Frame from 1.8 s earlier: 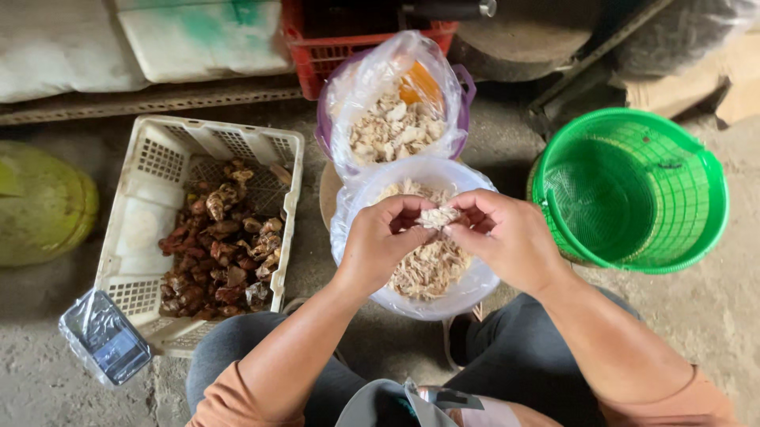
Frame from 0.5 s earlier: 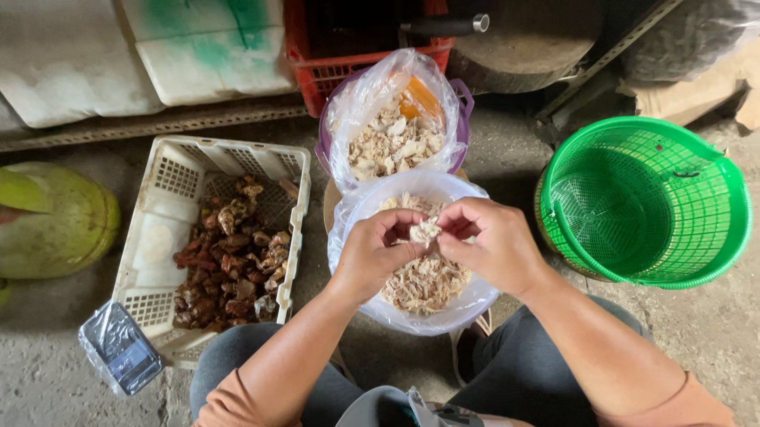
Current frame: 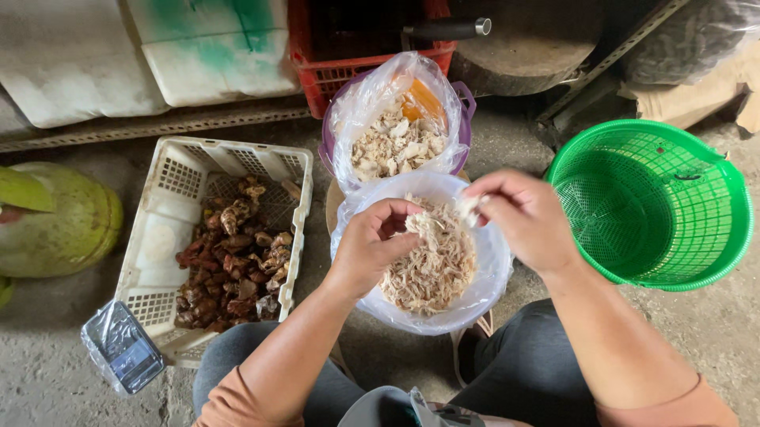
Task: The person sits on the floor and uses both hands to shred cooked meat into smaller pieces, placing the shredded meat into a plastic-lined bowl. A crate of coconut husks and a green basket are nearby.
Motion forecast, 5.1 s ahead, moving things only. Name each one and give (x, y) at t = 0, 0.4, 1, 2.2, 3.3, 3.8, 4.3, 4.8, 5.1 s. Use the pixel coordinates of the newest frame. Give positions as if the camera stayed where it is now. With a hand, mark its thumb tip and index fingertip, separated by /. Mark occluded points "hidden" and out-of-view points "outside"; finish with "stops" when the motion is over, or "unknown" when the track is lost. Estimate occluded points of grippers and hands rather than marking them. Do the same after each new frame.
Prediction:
small piece of pale cooked meat: (420, 224) (424, 240) (428, 231) (427, 229) (425, 222) (425, 226) stops
left hand: (420, 239)/(420, 214) (421, 252)/(419, 234) (423, 243)/(420, 227) (423, 239)/(422, 232) (418, 238)/(418, 216) (425, 237)/(421, 222) (428, 235)/(417, 217) (427, 233)/(423, 220) (420, 237)/(417, 224)
right hand: (476, 203)/(466, 193) (443, 249)/(438, 231) (444, 241)/(441, 221) (443, 236)/(437, 222) (440, 232)/(440, 214) (449, 231)/(441, 221) (437, 252)/(433, 223) (441, 236)/(434, 215) (440, 237)/(436, 220)

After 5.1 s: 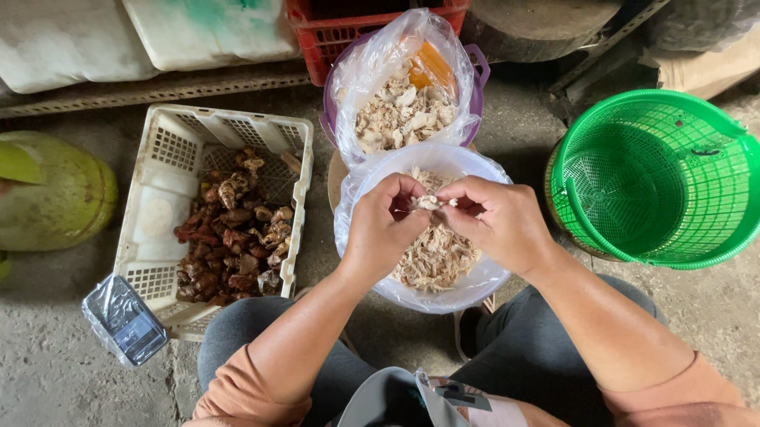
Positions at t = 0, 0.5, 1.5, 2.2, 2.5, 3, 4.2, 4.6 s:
small piece of pale cooked meat: (429, 203) (444, 199) (446, 200) (442, 210) (432, 216) hidden hidden hidden
large chunk of pale cooked meat: hidden hidden hidden hidden hidden (416, 132) (427, 188) (432, 207)
left hand: (425, 212)/(422, 199) (435, 218)/(432, 200) (436, 206)/(427, 205) (431, 220)/(425, 207) (427, 226)/(434, 205) (445, 217)/(434, 195) (396, 163)/(426, 165) (412, 185)/(430, 176)
right hand: (446, 213)/(442, 195) (474, 194)/(462, 180) (461, 216)/(455, 191) (450, 218)/(451, 203) (460, 236)/(454, 214) (414, 160)/(359, 110) (462, 208)/(438, 170) (463, 214)/(456, 189)

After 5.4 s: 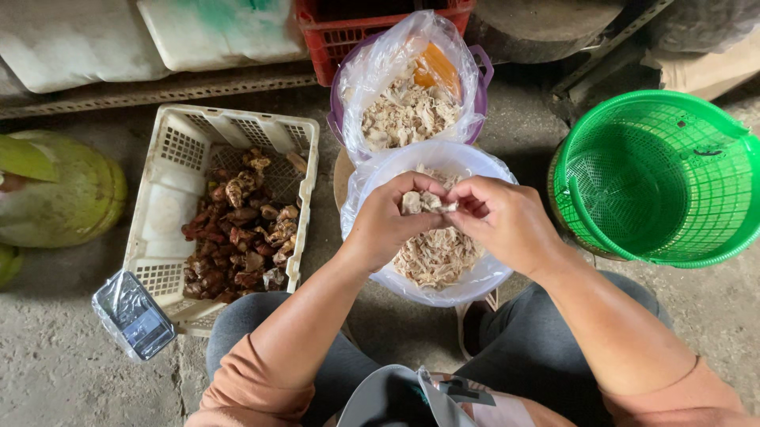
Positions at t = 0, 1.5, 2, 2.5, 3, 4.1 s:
left hand: (442, 222)/(442, 193) (441, 214)/(441, 198) (448, 215)/(439, 197) (437, 218)/(439, 196) (435, 207)/(422, 187) (441, 218)/(439, 201)

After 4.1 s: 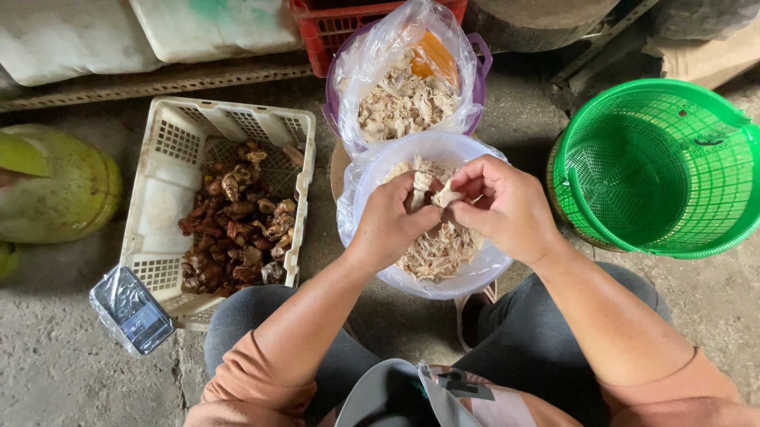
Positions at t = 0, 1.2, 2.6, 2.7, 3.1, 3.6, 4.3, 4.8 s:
large chunk of pale cooked meat: (433, 189) (442, 181) (445, 182) (444, 190) (447, 183) (457, 187) (451, 181) (465, 177)
left hand: (439, 210)/(437, 193) (436, 208)/(436, 183) (430, 192)/(437, 193) (418, 185)/(433, 191) (433, 197)/(433, 197) (425, 189)/(434, 179) (437, 197)/(433, 192) (409, 195)/(422, 168)
right hand: (454, 208)/(456, 187) (452, 197)/(462, 171) (469, 195)/(466, 180) (465, 199)/(462, 184) (461, 189)/(460, 176) (468, 203)/(457, 172) (453, 210)/(460, 179) (482, 180)/(474, 172)

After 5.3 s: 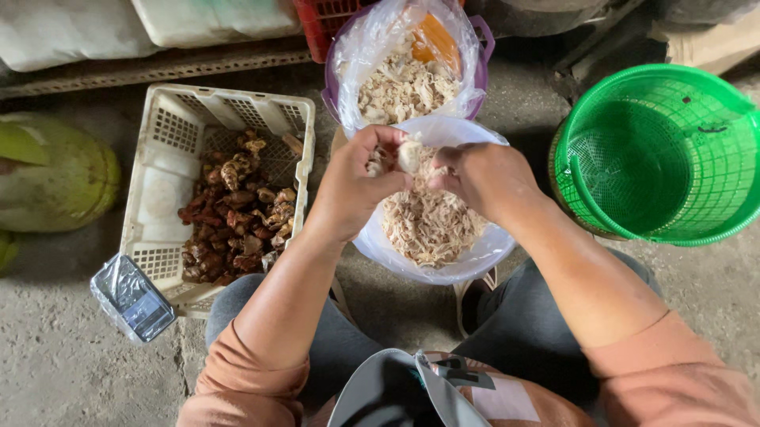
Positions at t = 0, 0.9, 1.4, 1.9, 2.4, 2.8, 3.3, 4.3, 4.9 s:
large chunk of pale cooked meat: (411, 157) (433, 167) (439, 164) (433, 164) (441, 165) (445, 170) (443, 170) (446, 176) (442, 171)
left hand: (412, 183)/(405, 149) (433, 179)/(429, 167) (425, 172)/(423, 167) (434, 181)/(428, 159) (431, 179)/(432, 171) (437, 182)/(435, 178) (443, 190)/(433, 169) (435, 186)/(434, 180) (434, 181)/(432, 171)
right hand: (435, 183)/(440, 164) (443, 194)/(441, 158) (457, 173)/(454, 157) (453, 178)/(449, 168) (460, 169)/(475, 146) (458, 187)/(455, 171) (457, 192)/(458, 180) (454, 191)/(454, 176) (459, 178)/(453, 166)

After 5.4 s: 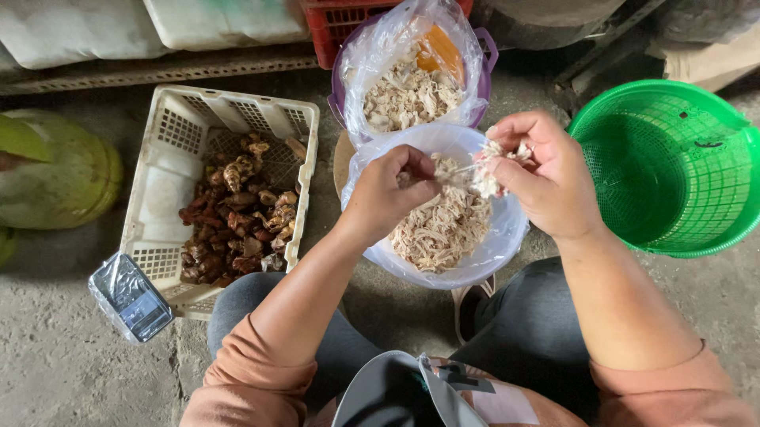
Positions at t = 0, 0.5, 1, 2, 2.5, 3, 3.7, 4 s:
large chunk of pale cooked meat: (489, 170) (451, 173) (437, 175) (477, 181) (461, 166) hidden hidden hidden
clear plastic bag of meat chunks: (412, 74) (412, 74) (412, 74) (412, 74) (412, 74) (412, 74) (404, 71) (398, 45)
left hand: (435, 186)/(428, 174) (426, 177)/(438, 165) (438, 187)/(439, 164) (430, 216)/(446, 200) (412, 200)/(431, 196) (441, 202)/(446, 183) (347, 109)/(336, 106) (346, 104)/(334, 98)
right hand: (492, 163)/(491, 148) (466, 179)/(468, 149) (450, 190)/(447, 172) (474, 178)/(490, 166) (484, 193)/(466, 184) (487, 183)/(473, 173) (434, 90)/(425, 93) (448, 9)/(428, 6)

